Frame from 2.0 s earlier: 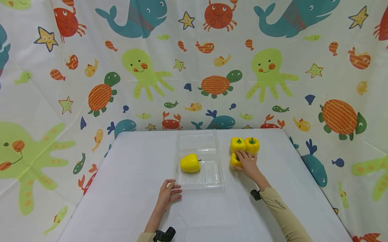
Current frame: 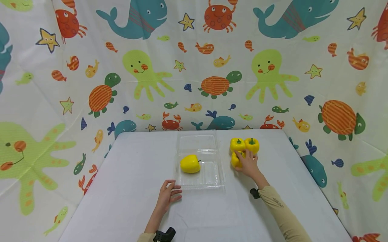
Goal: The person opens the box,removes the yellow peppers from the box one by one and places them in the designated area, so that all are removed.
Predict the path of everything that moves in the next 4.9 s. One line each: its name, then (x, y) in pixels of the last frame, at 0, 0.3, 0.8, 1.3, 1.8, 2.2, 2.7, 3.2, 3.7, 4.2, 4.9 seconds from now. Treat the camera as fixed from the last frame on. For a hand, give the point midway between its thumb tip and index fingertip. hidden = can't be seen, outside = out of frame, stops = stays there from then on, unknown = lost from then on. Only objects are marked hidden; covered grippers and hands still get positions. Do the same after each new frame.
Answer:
right hand: (232, 160) (232, 160) (232, 160) (229, 158) (222, 156) (216, 154) (208, 156) (200, 159) (194, 162) (189, 164) (184, 165)

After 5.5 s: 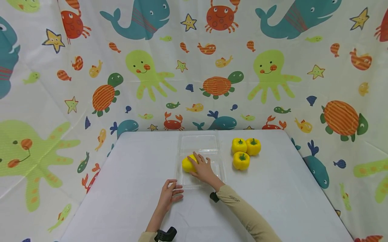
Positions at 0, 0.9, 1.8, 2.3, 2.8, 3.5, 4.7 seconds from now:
yellow bell pepper: (192, 163) (192, 163) (192, 165) (193, 166) (195, 167) (198, 166) (204, 167)
right hand: (185, 165) (186, 165) (187, 167) (188, 168) (190, 168) (193, 168) (197, 167)

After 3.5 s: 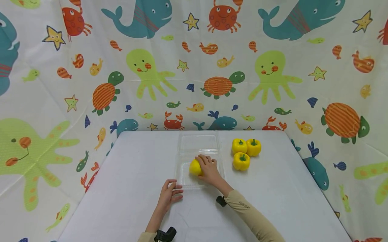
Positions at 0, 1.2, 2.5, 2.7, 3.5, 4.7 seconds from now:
yellow bell pepper: (198, 167) (204, 167) (220, 168) (222, 168) (233, 166) (258, 157)
right hand: (193, 168) (197, 167) (213, 167) (215, 167) (228, 166) (254, 154)

